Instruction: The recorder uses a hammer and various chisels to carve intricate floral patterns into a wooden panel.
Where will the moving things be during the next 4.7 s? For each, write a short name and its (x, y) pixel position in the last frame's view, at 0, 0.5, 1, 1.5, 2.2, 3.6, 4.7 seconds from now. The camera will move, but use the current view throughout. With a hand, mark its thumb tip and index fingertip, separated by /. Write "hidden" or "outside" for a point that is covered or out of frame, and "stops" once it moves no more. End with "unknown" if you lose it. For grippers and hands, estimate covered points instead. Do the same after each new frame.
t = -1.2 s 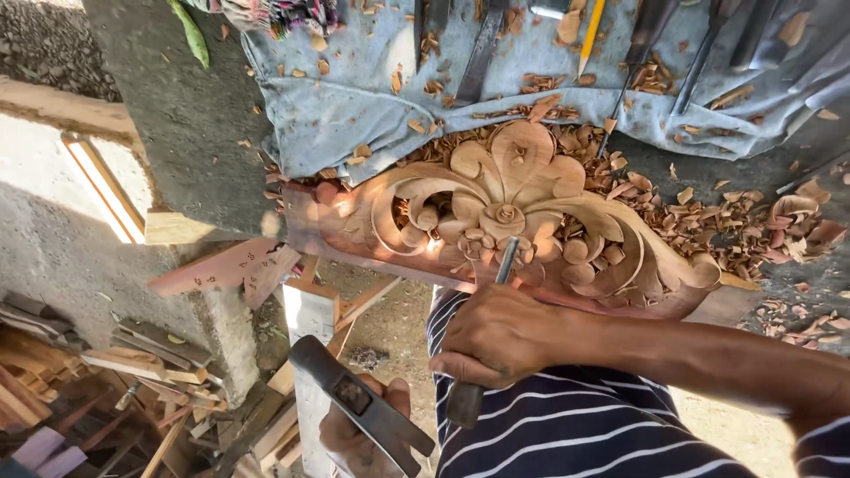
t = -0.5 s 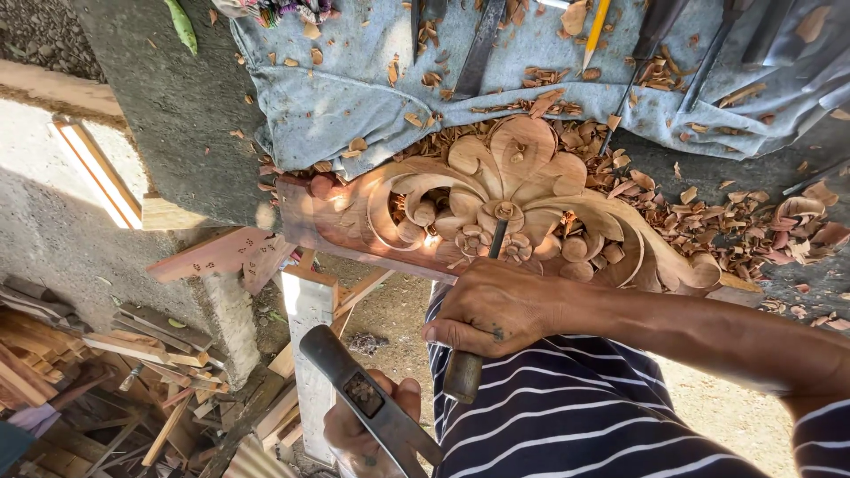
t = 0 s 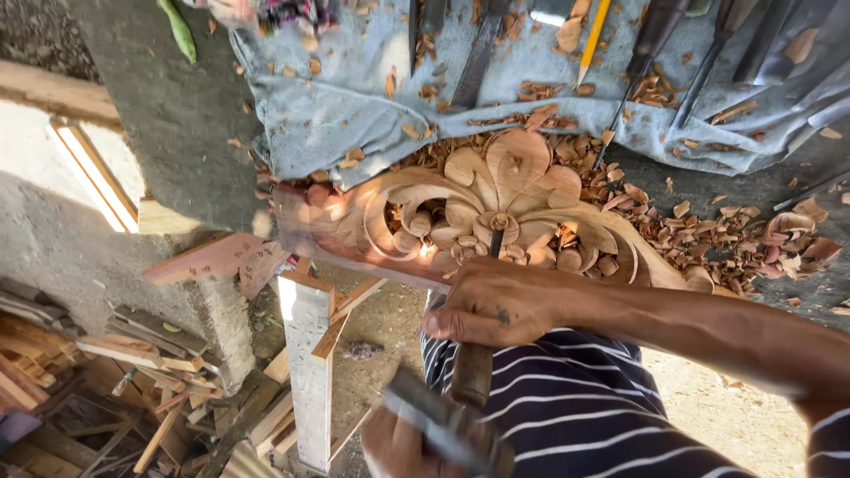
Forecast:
claw hammer with metal handle: (438, 428) (458, 422) (439, 399) (343, 374) (270, 355) (325, 194) (234, 133)
carving chisel with brown wooden handle: (481, 325) (495, 326) (480, 304) (443, 304) (422, 208) (415, 206) outside
yellow pencil: (594, 37) (594, 37) (594, 37) (594, 37) (594, 37) (594, 37) outside
left hand: (473, 398)/(440, 403) (468, 404)/(446, 413) (469, 397)/(442, 395) (376, 370)/(371, 362) (340, 316)/(310, 320) (346, 199)/(348, 186) (714, 64)/(704, 52)
right hand: (436, 328)/(489, 335) (447, 343)/(506, 334) (431, 337)/(471, 335) (401, 364)/(423, 316) (380, 231)/(390, 197) (383, 221)/(403, 191) outside

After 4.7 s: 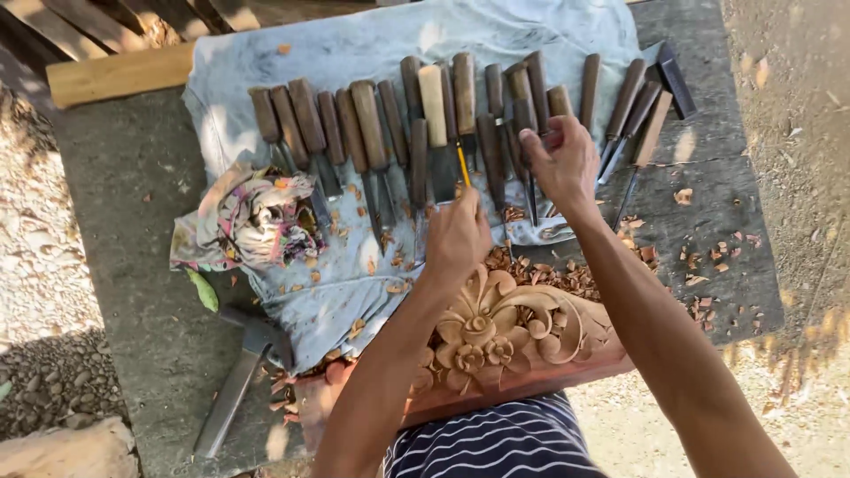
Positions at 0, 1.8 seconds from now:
carving chisel with brown wooden handle: (563, 143) (517, 156)
yellow pencil: (464, 169) (422, 361)
left hand: (482, 210)/(476, 209) (441, 330)/(443, 325)

